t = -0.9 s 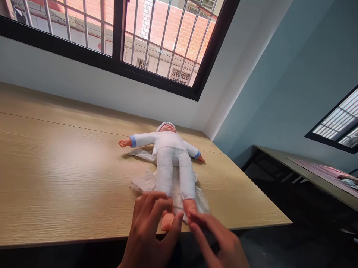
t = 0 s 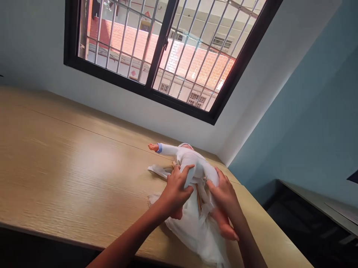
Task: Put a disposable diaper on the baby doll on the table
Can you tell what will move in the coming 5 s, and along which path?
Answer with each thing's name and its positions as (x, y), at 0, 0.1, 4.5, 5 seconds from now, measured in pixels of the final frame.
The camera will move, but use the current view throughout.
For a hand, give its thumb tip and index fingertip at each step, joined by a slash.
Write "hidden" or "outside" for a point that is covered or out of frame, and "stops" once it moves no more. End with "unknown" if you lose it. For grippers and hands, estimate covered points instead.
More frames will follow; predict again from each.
baby doll in white outfit: (193, 165) (193, 165) (192, 173) (192, 172)
left hand: (191, 188)/(192, 168) (192, 186)/(193, 167) (166, 218)/(184, 189) (179, 192)/(180, 177)

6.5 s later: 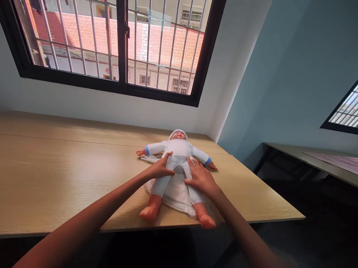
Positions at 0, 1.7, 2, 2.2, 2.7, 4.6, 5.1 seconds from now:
white disposable diaper: (176, 190) hidden (182, 157) (182, 156) (183, 153) (180, 156) (180, 157)

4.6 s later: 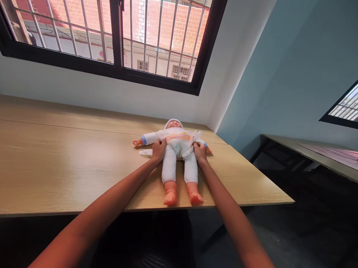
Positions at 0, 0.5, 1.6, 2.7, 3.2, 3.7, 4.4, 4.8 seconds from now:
thin clear plastic strip: hidden hidden hidden hidden hidden hidden (193, 202) (180, 225)
right hand: (191, 140)/(191, 141) (198, 138)/(197, 139) (210, 137)/(205, 139) (210, 137)/(204, 139) (208, 137)/(201, 140) (218, 135)/(210, 146) (180, 210)/(174, 210) unknown

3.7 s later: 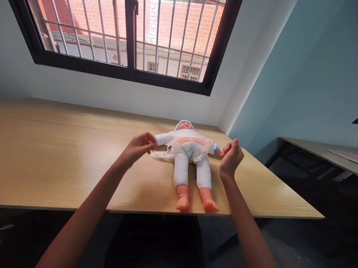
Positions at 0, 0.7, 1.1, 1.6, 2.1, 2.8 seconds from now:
thin clear plastic strip: hidden (216, 215) (203, 240) (203, 246) (200, 237) (201, 216)
left hand: (159, 142)/(156, 144) (205, 237)/(187, 235) (203, 237)/(187, 234) (194, 229)/(184, 233) (203, 215)/(201, 216) (195, 215)/(190, 229)
right hand: (234, 139)/(224, 151) (200, 221)/(196, 223) unknown

